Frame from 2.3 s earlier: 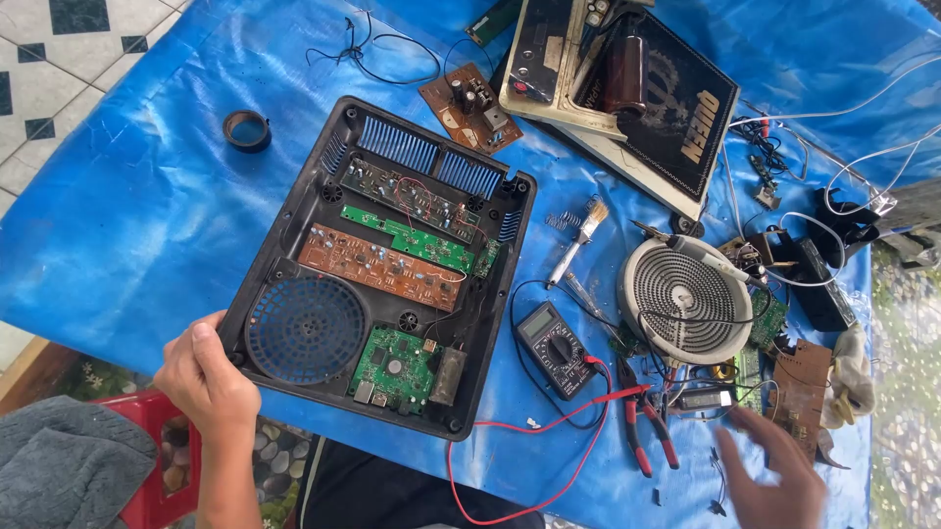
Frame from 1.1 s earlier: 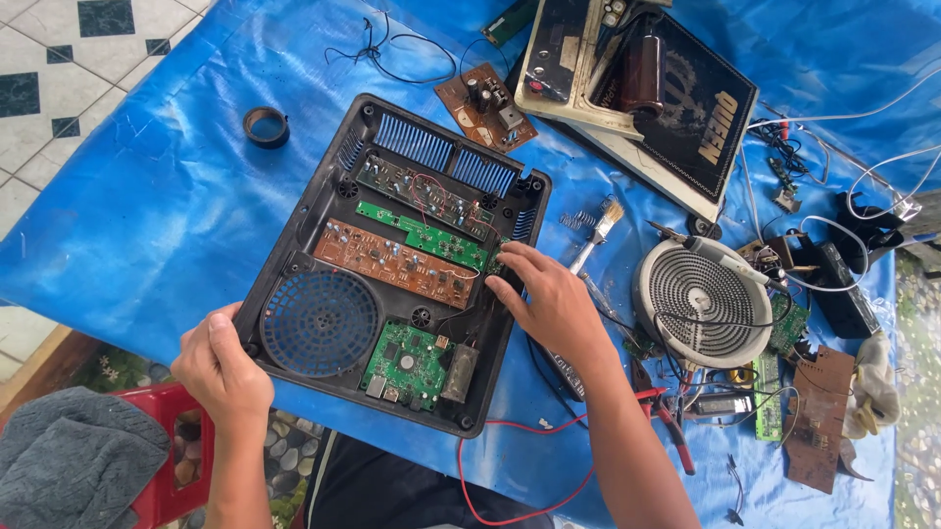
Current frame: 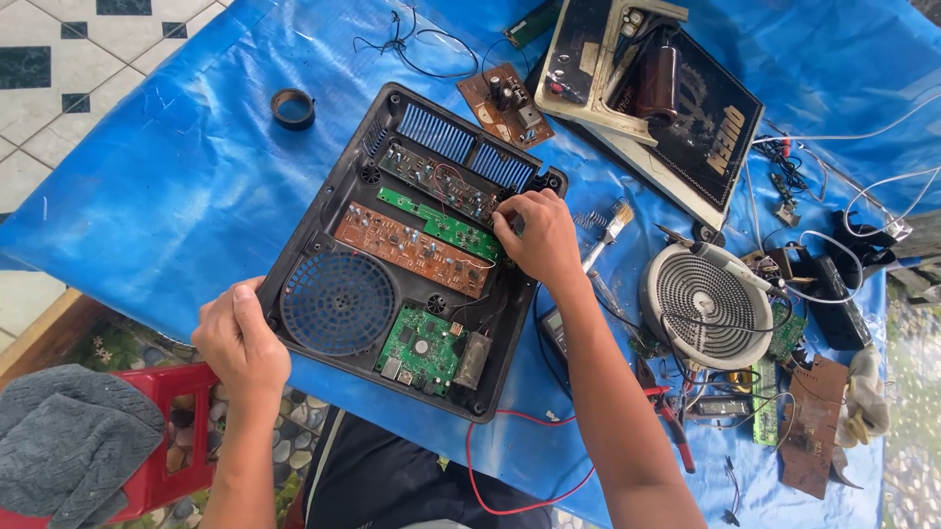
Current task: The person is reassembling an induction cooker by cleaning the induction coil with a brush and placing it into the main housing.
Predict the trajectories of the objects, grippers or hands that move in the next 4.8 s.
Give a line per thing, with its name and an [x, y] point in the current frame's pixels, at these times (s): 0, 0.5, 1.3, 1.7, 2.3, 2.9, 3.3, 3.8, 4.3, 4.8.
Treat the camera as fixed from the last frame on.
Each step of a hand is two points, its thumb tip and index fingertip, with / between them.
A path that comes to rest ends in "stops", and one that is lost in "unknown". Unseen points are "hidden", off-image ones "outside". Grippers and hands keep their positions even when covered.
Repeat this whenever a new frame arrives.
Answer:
metal spring: [597, 219] [597, 219] [597, 219] [597, 219] [600, 220] [605, 186] [510, 191] [512, 185] [513, 189] [509, 193]
left hand: [233, 288]/[273, 285] [235, 288]/[274, 286] [232, 295]/[267, 284] [226, 290]/[251, 282] [228, 289]/[252, 282] [233, 293]/[267, 283] stops
right hand: [498, 214]/[499, 216] [498, 215]/[500, 224] [622, 232]/[625, 206] [693, 249]/[698, 237] [589, 229]/[597, 206] [603, 199]/[605, 185] [528, 185]/[518, 173] [516, 197]/[504, 166] [587, 204]/[580, 184] [515, 205]/[508, 180]

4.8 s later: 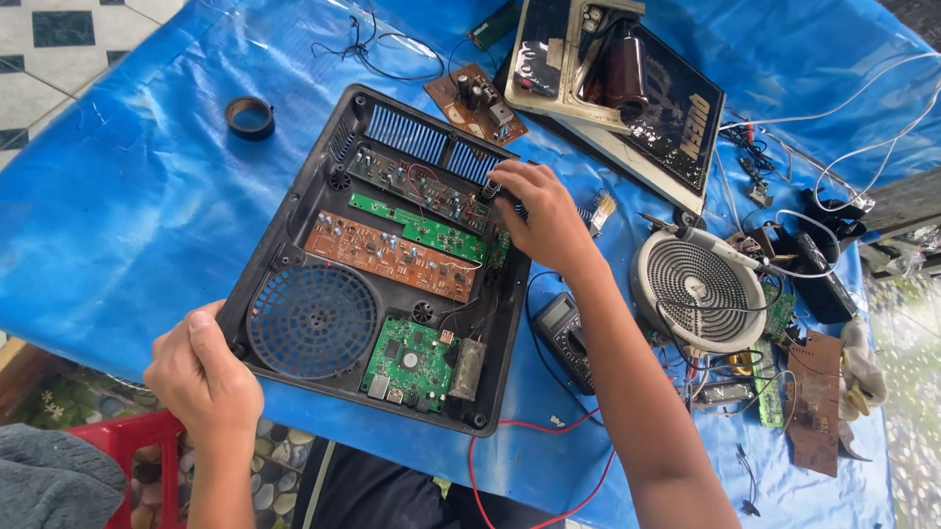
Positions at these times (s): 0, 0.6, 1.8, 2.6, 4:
metal spring: [581, 210] [581, 210] [374, 140] [334, 176] [340, 174]
right hand: [498, 200]/[488, 174] [623, 221]/[618, 197] [378, 156]/[371, 115] [342, 181]/[323, 159] [576, 183]/[570, 173]

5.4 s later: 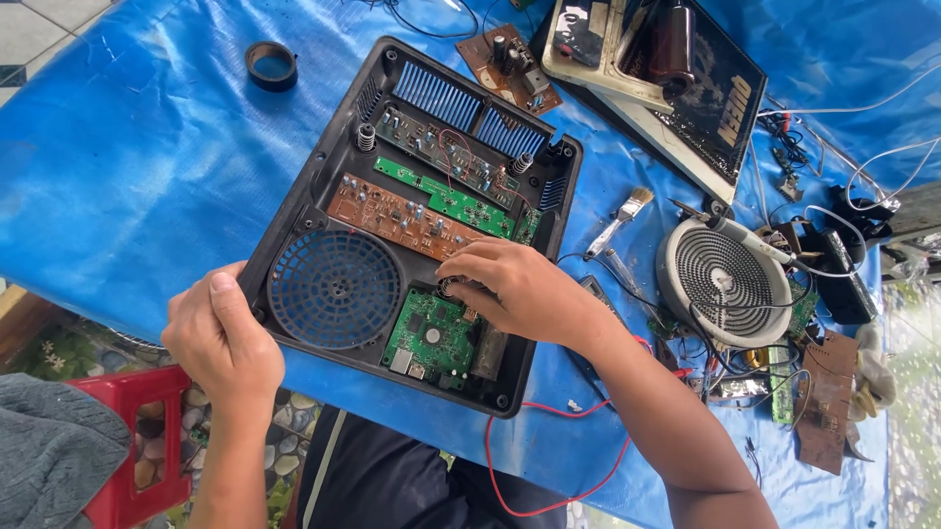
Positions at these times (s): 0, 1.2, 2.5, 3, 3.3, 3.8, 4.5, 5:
round cooker heating coil: [723, 282] [723, 282] [723, 282] [723, 282] [723, 282] [723, 282] [728, 278] [785, 275]
soldering iron: [737, 232] [737, 232] [737, 232] [742, 237] [782, 247] [836, 360] hidden hidden
right hand: [448, 293]/[438, 276] [609, 236]/[616, 199] [630, 289]/[631, 265] [751, 260]/[759, 237] [794, 265]/[795, 261] [855, 386]/[863, 372] [776, 303]/[781, 301] [839, 305]/[867, 295]

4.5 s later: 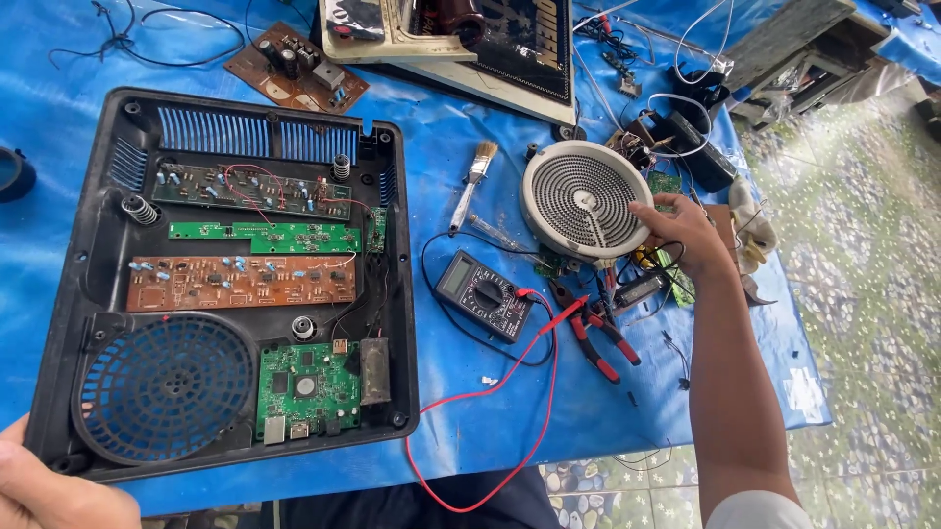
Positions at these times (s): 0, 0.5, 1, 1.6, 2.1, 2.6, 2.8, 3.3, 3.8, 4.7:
round cooker heating coil: [587, 200] [626, 184] [701, 243] outside outside outside outside outside [688, 471] [645, 345]
left hand: outside/[60, 403] outside/[64, 408] [19, 490]/[49, 434] outside/[310, 513] outside/[476, 497] outside/[397, 525] outside/[421, 516] [459, 512]/[435, 524] [485, 481]/[455, 476] [508, 352]/[480, 366]
right hand: [635, 206]/[644, 200] [678, 189]/[699, 171] [741, 197]/[773, 182] [788, 402]/[814, 412] outside outside outside [646, 468]/[674, 458] [724, 413]/[757, 393] [681, 333]/[679, 316]

